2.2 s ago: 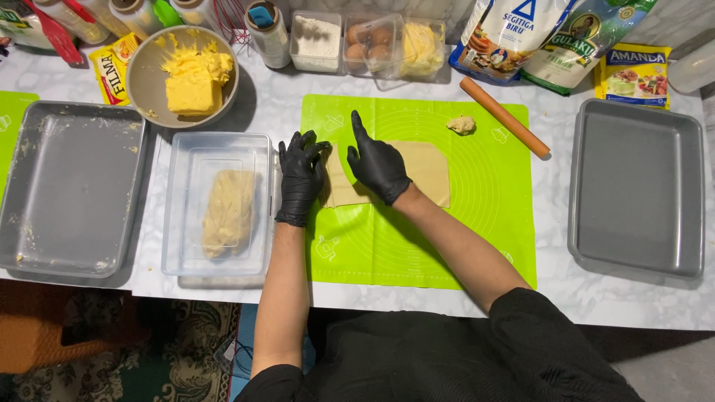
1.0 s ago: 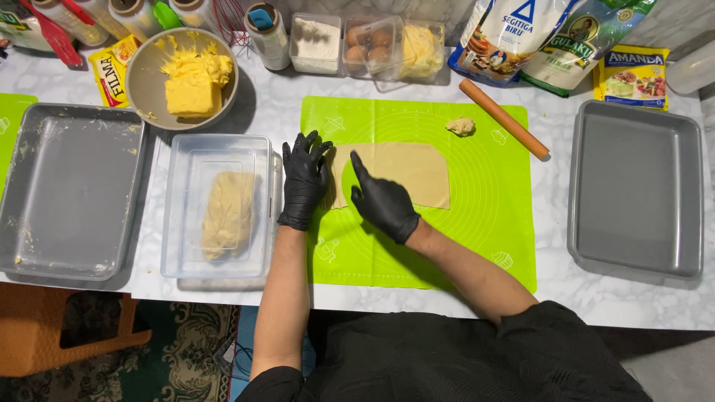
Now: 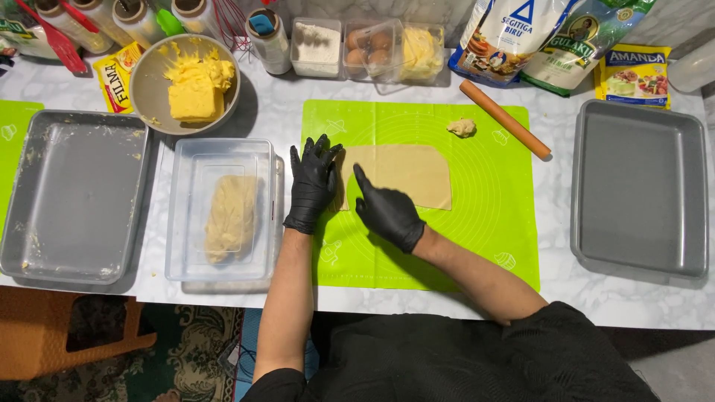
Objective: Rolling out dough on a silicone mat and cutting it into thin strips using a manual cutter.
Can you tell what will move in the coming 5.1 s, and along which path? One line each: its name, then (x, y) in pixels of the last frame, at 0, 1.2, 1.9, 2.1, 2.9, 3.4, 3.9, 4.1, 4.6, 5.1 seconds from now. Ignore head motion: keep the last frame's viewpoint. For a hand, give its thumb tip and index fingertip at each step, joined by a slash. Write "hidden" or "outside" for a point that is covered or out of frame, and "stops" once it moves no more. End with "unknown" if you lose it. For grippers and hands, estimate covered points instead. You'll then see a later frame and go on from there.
green plastic dough scraper: (352, 194) (358, 159) (363, 206) (366, 167) (369, 199) (368, 155) (374, 201) (378, 170) (375, 179) (384, 169)
left hand: (332, 165)/(340, 147) (338, 169)/(347, 151) (343, 169)/(352, 147) (344, 172)/(353, 151) (344, 170)/(353, 146) (355, 165)/(359, 146) (354, 164)/(360, 144) (356, 166)/(363, 144) (357, 165)/(366, 145) (362, 166)/(372, 144)
right hand: (359, 204)/(359, 165) (363, 144)/(367, 109) (370, 216)/(368, 176) (373, 153)/(378, 116) (374, 207)/(375, 168) (371, 134)/(377, 101) (380, 211)/(381, 175) (384, 153)/(390, 117) (381, 166)/(386, 129) (389, 156)/(394, 120)

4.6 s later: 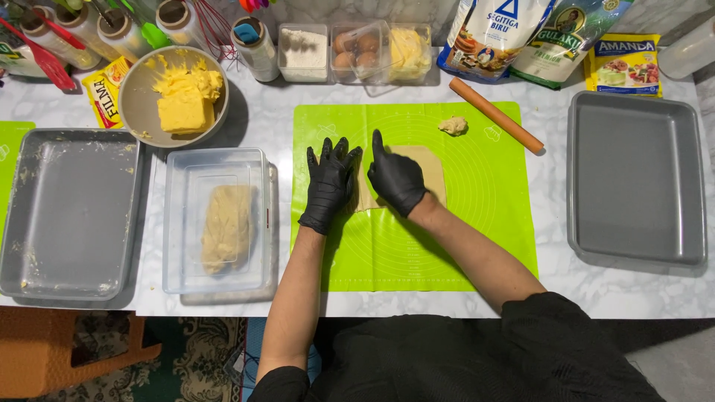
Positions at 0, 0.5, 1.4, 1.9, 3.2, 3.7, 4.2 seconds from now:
green plastic dough scraper: (370, 182) (377, 172) (383, 176) (381, 186) (396, 181) (392, 172) (399, 170)
left hand: (351, 168)/(359, 147) (357, 169)/(365, 147) (361, 173)/(369, 149) (360, 172)/(369, 149) (374, 173)/(380, 148) (374, 171)/(382, 144) (377, 171)/(387, 143)
right hand: (375, 168)/(378, 131) (382, 158)/(385, 122) (387, 166)/(390, 127) (387, 180)/(390, 144) (401, 174)/(405, 133) (397, 158)/(400, 123) (404, 156)/(411, 120)

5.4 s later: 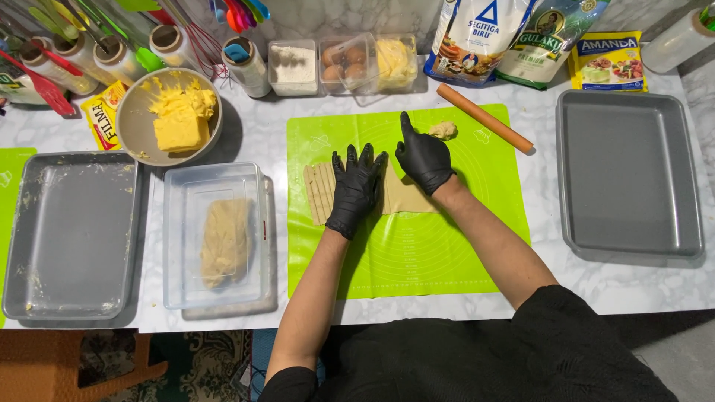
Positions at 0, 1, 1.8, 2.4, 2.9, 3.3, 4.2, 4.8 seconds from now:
green plastic dough scraper: (398, 164) (403, 179) (407, 166) (416, 179) (415, 185) (422, 188) (431, 199) (427, 179)
left hand: (378, 180)/(387, 151) (381, 178)/(391, 152) (389, 179)/(398, 156) (395, 180)/(402, 152) (396, 173)/(405, 148) (398, 174)/(406, 147) (406, 175)/(415, 148) (406, 179)/(417, 153)
right hand: (401, 144)/(405, 114) (407, 164)/(410, 132) (411, 145)/(414, 114) (420, 166)/(424, 133) (420, 172)/(421, 138) (431, 180)/(434, 147) (440, 198)/(442, 164) (433, 164)/(434, 132)

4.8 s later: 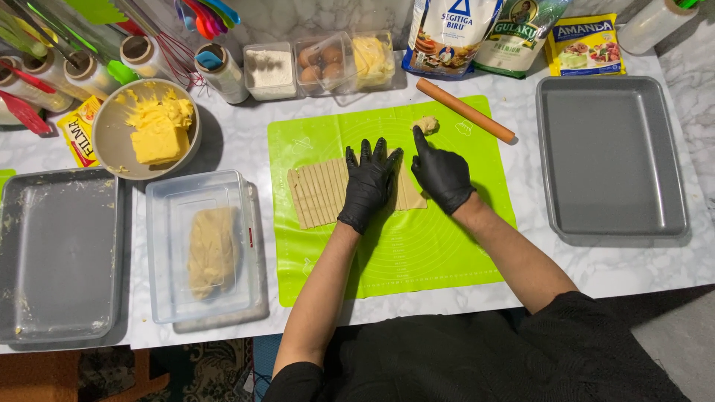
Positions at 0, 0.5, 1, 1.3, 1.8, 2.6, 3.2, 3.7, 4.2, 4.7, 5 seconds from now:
green plastic dough scraper: (412, 174) (420, 181) (418, 178) (430, 224) (483, 177) (473, 156) (463, 256) (479, 291) (493, 297) (475, 184) (422, 121)
thin dough strip: hidden hidden hidden (420, 183) (422, 188) (423, 182) (410, 182) (387, 168) (385, 172) (388, 171) (402, 181)
left hand: (392, 175)/(401, 149) (398, 177)/(407, 156) (397, 176)/(407, 152) (397, 175)/(407, 151) (412, 164)/(410, 153) (419, 168)/(421, 164) (397, 172)/(404, 160) (378, 168)/(371, 150) (359, 164)/(357, 153) (381, 170)/(373, 156) (396, 175)/(389, 164)
right hand: (417, 159)/(416, 127) (427, 171)/(431, 136) (425, 165)/(428, 132) (437, 226)/(435, 192) (489, 186)/(506, 156) (476, 155)/(472, 139) (448, 269)/(440, 244) (466, 316)/(454, 281) (483, 305)/(466, 285) (458, 188)/(456, 153) (407, 136)/(419, 100)

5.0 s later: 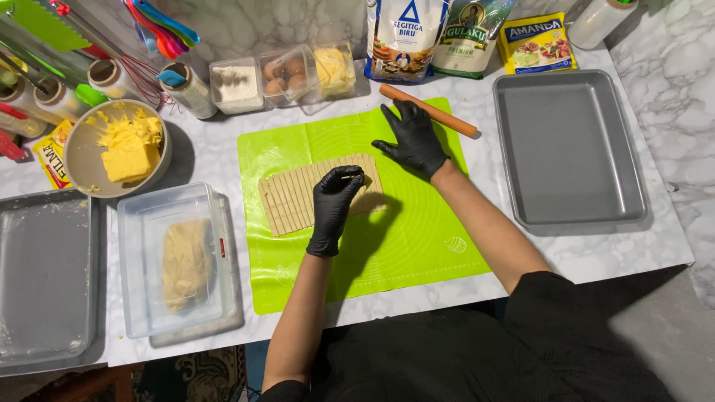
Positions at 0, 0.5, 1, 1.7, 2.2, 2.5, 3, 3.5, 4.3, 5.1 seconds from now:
green plastic dough scraper: (385, 126) (400, 126) stops
thin dough strip: (363, 183) (415, 182) (419, 177) (422, 184) (419, 183) (423, 205) (421, 191) stops
left hand: (363, 179)/(356, 169) (402, 186)/(405, 180) (416, 190)/(409, 163) (424, 202)/(412, 175) (420, 201)/(406, 174) (426, 217)/(415, 190) (424, 208)/(411, 181) (422, 204)/(408, 176) (424, 207)/(412, 178) (390, 174)/(397, 169)
right hand: (373, 142)/(382, 106) (424, 185)/(419, 174) (421, 189)/(415, 166) (422, 200)/(416, 175) (426, 203)/(419, 172) (423, 216)/(412, 186) (423, 210)/(417, 177) (428, 203)/(429, 170) (426, 210)/(431, 178) (448, 194)/(448, 191)

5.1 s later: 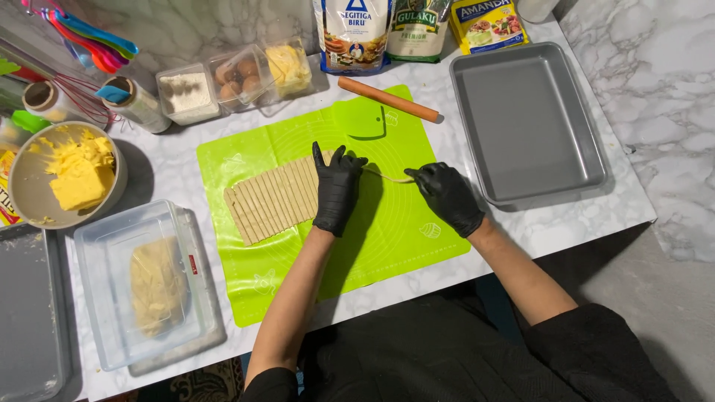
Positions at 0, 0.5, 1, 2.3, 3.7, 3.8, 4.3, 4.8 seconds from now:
thin dough strip: (388, 178) (387, 175) (389, 180) (390, 171) (372, 178) (373, 175) (358, 167) (347, 167)
left hand: (357, 167)/(363, 161) (375, 195)/(368, 169) (359, 170)/(353, 165) (359, 189)/(366, 176) (368, 173)/(372, 164) (368, 173)/(371, 165) (363, 172)/(357, 161) (332, 171)/(335, 162)
right hand: (415, 180)/(415, 177) (413, 198)/(406, 172) (416, 182)/(417, 178) (416, 174)/(411, 154) (379, 178)/(372, 159) (377, 176)/(373, 157) (356, 193)/(359, 153) (366, 166)/(360, 157)

